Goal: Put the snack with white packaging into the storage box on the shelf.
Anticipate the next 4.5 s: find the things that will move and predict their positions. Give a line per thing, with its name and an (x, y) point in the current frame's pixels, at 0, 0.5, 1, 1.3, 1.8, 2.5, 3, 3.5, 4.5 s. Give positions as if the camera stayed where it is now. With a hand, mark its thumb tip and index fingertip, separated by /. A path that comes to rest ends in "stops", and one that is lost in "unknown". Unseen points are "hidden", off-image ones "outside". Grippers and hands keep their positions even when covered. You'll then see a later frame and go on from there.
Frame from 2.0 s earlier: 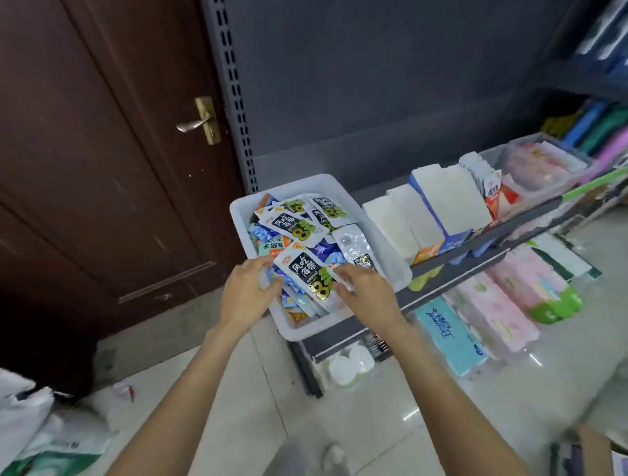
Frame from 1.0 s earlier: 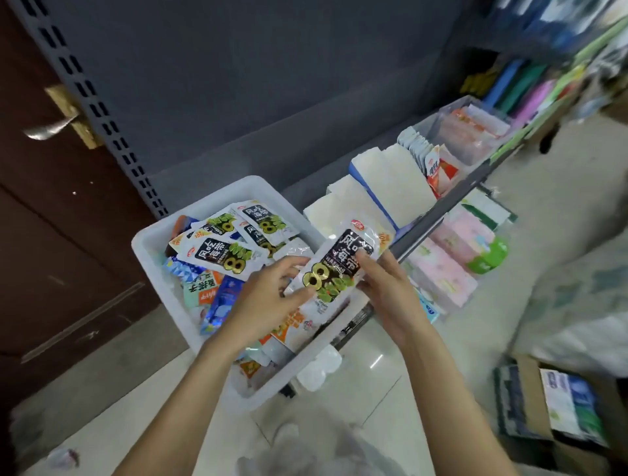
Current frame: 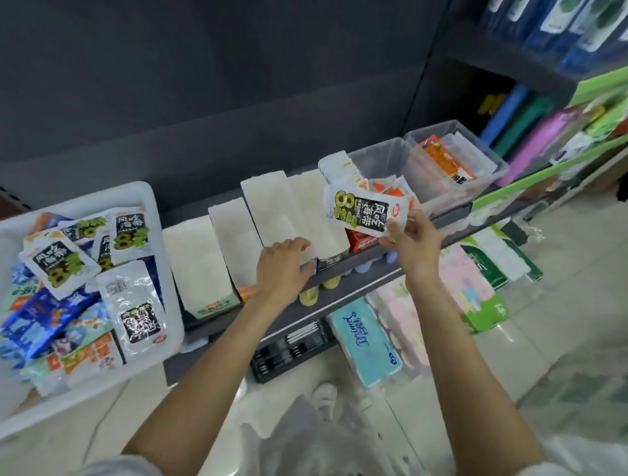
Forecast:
white seaweed snack packet: (365, 210) (328, 240) (332, 250) stops
blue snack packet: (41, 319) (41, 319) (41, 319) (41, 319) (50, 314) (66, 277) (299, 234) (284, 270) (289, 267)
left hand: (312, 258)/(308, 242) (311, 260)/(309, 251) (263, 251)/(263, 240) (62, 316)/(55, 302) (54, 339)/(31, 297) (38, 289)/(36, 263) (252, 281)/(253, 264) (245, 279)/(252, 276) (80, 306)/(60, 283)
right hand: (389, 218)/(391, 214) (348, 251)/(336, 246) (311, 232)/(295, 225) (173, 284)/(152, 284) (52, 307)/(49, 285) (77, 263)/(84, 256) (312, 229)/(325, 246) (305, 274)/(285, 258) (105, 304)/(89, 276)

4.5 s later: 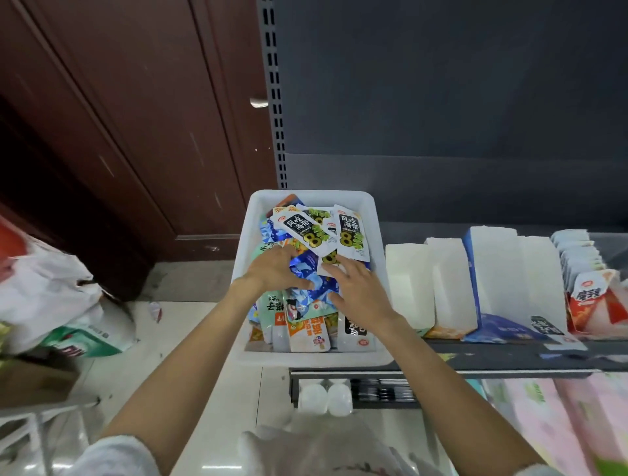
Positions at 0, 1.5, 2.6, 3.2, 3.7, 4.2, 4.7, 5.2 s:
blue snack packet: (312, 271) (507, 292) (511, 325) stops
white seaweed snack packet: (355, 326) (355, 326) (358, 308) (377, 292) (602, 305) (556, 321) (549, 324) (549, 324)
left hand: (311, 281)/(294, 255) (450, 318)/(458, 319) (342, 305)/(325, 296) (352, 267)/(355, 263) (548, 282)/(553, 284) (527, 290)/(532, 283) (525, 275)/(535, 273) (290, 267)/(294, 253)
right hand: (329, 289)/(323, 260) (547, 304)/(545, 295) (373, 299)/(361, 285) (399, 285)/(393, 274) outside (592, 325)/(587, 302) (593, 314)/(578, 284) (345, 272)/(333, 259)

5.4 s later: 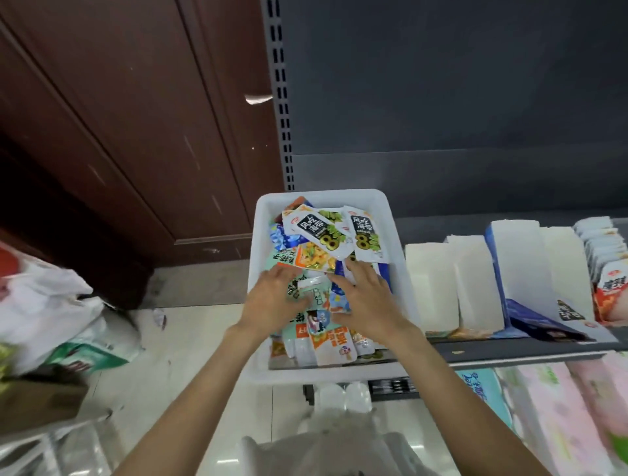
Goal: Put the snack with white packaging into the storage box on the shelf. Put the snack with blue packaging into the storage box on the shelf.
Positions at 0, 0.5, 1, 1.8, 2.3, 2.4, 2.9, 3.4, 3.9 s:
mint green snack packet: (319, 316) (317, 291) (341, 258) (433, 314) (436, 319) stops
blue snack packet: (339, 292) (339, 292) (339, 292) (339, 292) (339, 292) (356, 305) (328, 273) (465, 284) (576, 303)
left hand: (311, 297)/(302, 269) (299, 279)/(294, 269) (297, 233)/(297, 235) (410, 289)/(415, 266) (354, 304)/(342, 278) (356, 300)/(346, 282) (297, 273)/(302, 267) (428, 265)/(430, 263) (544, 278)/(548, 274)
right hand: (331, 308)/(330, 268) (336, 317)/(337, 280) (372, 270)/(377, 255) (456, 352)/(431, 331) (373, 307)/(375, 277) (352, 317)/(368, 272) (348, 305)/(363, 269) (505, 289)/(506, 278) (627, 321)/(618, 310)

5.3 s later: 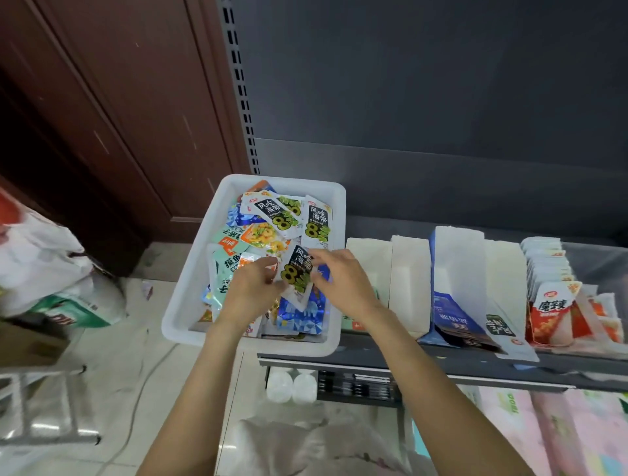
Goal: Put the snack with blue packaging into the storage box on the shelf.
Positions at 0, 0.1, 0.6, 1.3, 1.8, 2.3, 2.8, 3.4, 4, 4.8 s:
white seaweed snack packet: (297, 272) (293, 275) (404, 265) (504, 324) (506, 328) (506, 328) (506, 328) (506, 328) hidden hidden
white seaweed snack packet: (316, 223) (316, 223) (316, 223) (316, 223) (316, 223) (312, 222) (293, 240) (552, 268) (515, 327) (504, 320)
left hand: (284, 281)/(277, 259) (267, 274)/(276, 259) (363, 249)/(383, 241) (439, 301)/(430, 271) (374, 263)/(377, 250) (286, 225)/(288, 223) (298, 222)/(285, 229) (549, 270)/(560, 261) (511, 316)/(513, 312) (276, 244)/(277, 230)
right hand: (311, 268)/(308, 245) (317, 260)/(320, 235) (435, 271)/(432, 267) (537, 353)/(514, 329) (423, 271)/(402, 259) (283, 253)/(300, 231) (312, 255)/(307, 237) (613, 280)/(611, 284) (546, 334)/(540, 327) (316, 254)/(309, 244)

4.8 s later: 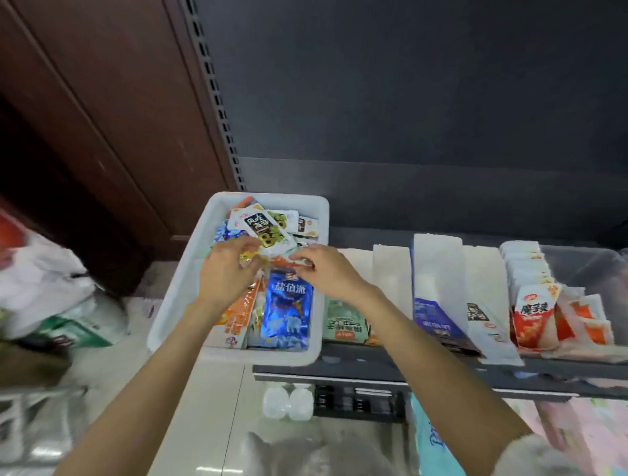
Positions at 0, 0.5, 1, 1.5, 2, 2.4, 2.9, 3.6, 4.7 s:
white seaweed snack packet: (265, 230) (269, 218) (319, 239) (533, 292) (482, 322) stops
blue snack packet: (287, 304) (287, 304) (287, 304) (287, 304) (287, 304) (287, 304) (286, 304) (456, 274) (437, 323)
left hand: (257, 256)/(259, 243) (248, 233)/(236, 219) (314, 235)/(319, 221) (529, 284)/(541, 286) (471, 312)/(483, 307) (352, 269)/(358, 262) (244, 307)/(230, 278) (427, 264)/(430, 256) (277, 278)/(278, 270)
right hand: (296, 265)/(290, 256) (272, 233)/(282, 215) (336, 242)/(358, 205) (564, 313)/(558, 297) (501, 336)/(482, 317) (401, 286)/(384, 272) (289, 285)/(291, 258) (492, 280)/(490, 268) (350, 286)/(339, 274)

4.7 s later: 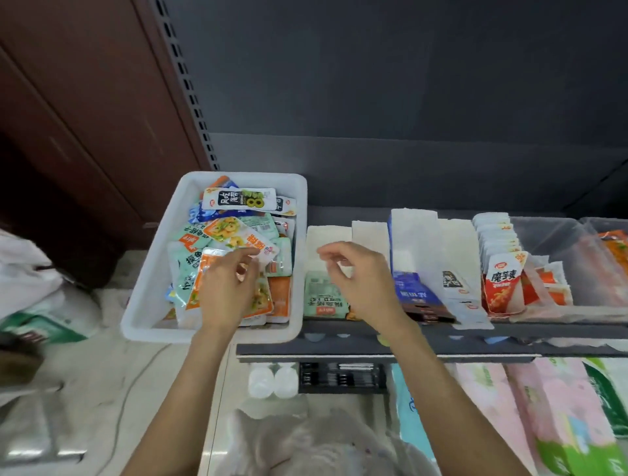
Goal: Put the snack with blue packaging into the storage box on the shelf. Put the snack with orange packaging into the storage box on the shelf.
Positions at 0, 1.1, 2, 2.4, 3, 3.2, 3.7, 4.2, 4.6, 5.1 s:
orange and white snack packet: (203, 285) (353, 243) (368, 304) (368, 306) (368, 310) (368, 310) (368, 310) hidden hidden hidden
orange and white snack packet: (258, 297) (258, 297) (258, 297) (258, 297) (251, 280) (260, 248) (390, 263) (369, 295) (371, 301) hidden
left hand: (255, 257)/(255, 249) (322, 244)/(326, 227) (350, 299)/(362, 286) (238, 263)/(240, 248) (238, 287)/(225, 260) (258, 263)/(259, 247) (369, 265)/(369, 260) (357, 296)/(365, 282) (341, 290)/(355, 280) (239, 247)/(236, 226)
right hand: (329, 260)/(318, 249) (370, 240)/(367, 242) (394, 316)/(380, 297) (311, 261)/(292, 253) (243, 267)/(254, 238) (274, 231)/(287, 203) (416, 264)/(407, 256) (392, 294)/(379, 290) (398, 294)/(375, 286) (272, 245)/(261, 212)

